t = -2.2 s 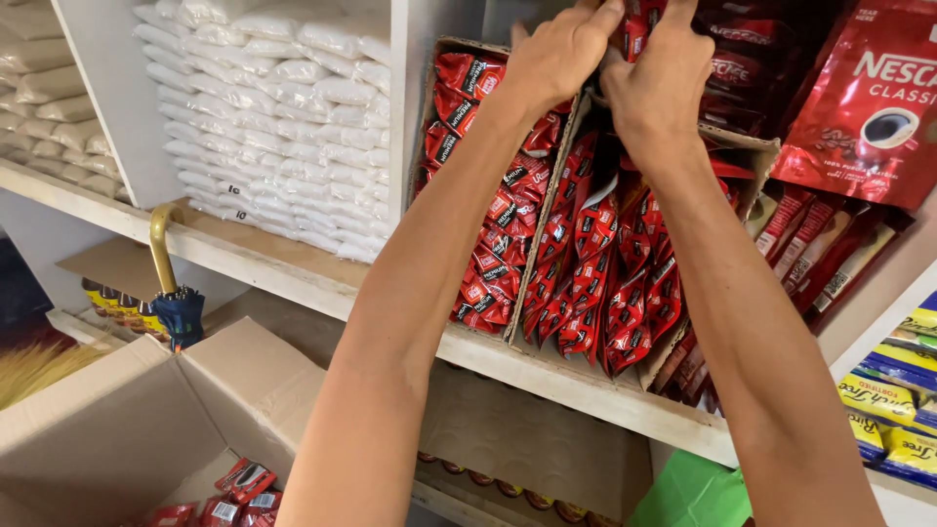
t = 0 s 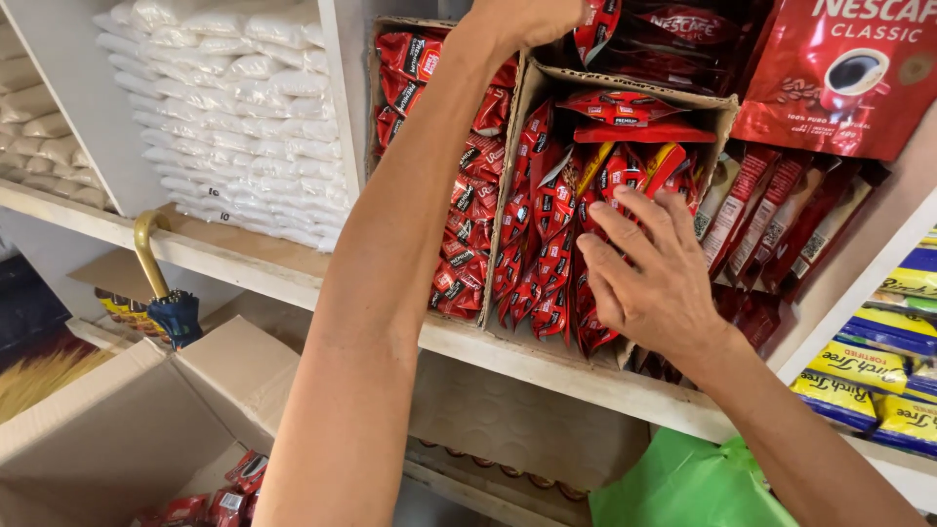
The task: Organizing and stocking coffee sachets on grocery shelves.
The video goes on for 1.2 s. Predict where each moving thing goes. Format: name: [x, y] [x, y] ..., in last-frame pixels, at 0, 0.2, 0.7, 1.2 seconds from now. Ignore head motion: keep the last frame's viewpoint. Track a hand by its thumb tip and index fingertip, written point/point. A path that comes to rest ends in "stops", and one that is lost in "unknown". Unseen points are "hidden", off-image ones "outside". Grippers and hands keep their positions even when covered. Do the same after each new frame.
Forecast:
bunch of red coffee sachets: [597, 25] [591, 18] [569, 28] [569, 28]
left hand: [563, 14]/[550, 21] [572, 27]/[550, 23] [538, 50]/outside [473, 54]/[437, 6]
right hand: [596, 262]/[587, 240] [581, 273]/[575, 254] [632, 190]/[651, 158] [685, 163]/[777, 88]

